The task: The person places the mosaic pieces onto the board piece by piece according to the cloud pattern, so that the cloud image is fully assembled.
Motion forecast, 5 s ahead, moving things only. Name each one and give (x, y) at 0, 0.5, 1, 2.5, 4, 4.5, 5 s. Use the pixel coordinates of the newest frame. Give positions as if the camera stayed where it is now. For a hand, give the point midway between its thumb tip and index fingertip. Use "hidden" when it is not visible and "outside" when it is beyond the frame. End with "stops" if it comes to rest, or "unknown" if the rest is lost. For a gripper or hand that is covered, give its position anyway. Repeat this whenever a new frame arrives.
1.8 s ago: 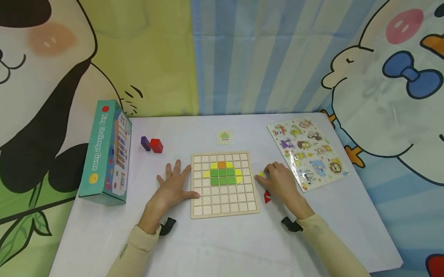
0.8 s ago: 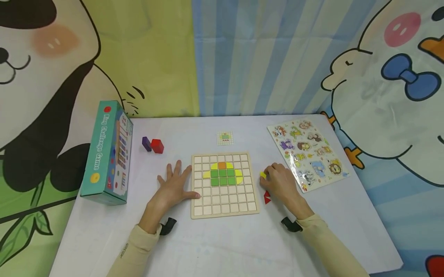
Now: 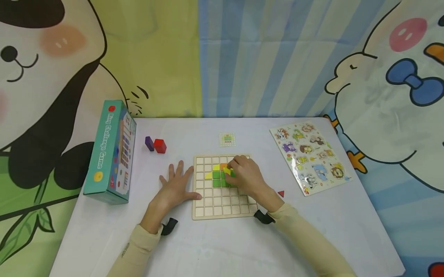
yellow quarter-circle mosaic piece: (227, 171) (209, 180) stops
red triangle mosaic piece: (281, 194) (281, 194) (281, 194) hidden (278, 192) (280, 191) (274, 187)
right hand: (226, 172) (208, 181) (206, 183) (253, 173) (281, 192) (280, 194) (274, 188)

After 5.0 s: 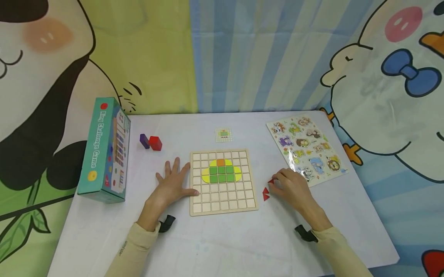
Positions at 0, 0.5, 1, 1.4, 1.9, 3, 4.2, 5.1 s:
red triangle mosaic piece: (271, 182) (231, 179) (215, 189) stops
right hand: (271, 183) (230, 180) (214, 187) (213, 187) (238, 180) (266, 192) (263, 190) (261, 188)

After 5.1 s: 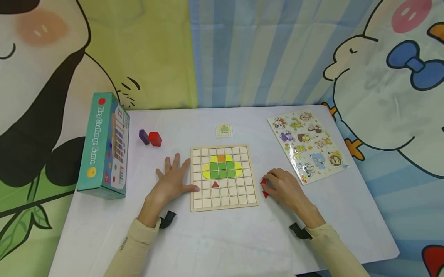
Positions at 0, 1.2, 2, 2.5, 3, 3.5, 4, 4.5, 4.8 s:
red triangle mosaic piece: (264, 182) (224, 182) stops
right hand: (262, 184) (222, 183) (227, 182) (248, 181) (267, 189) (266, 197) (266, 195) stops

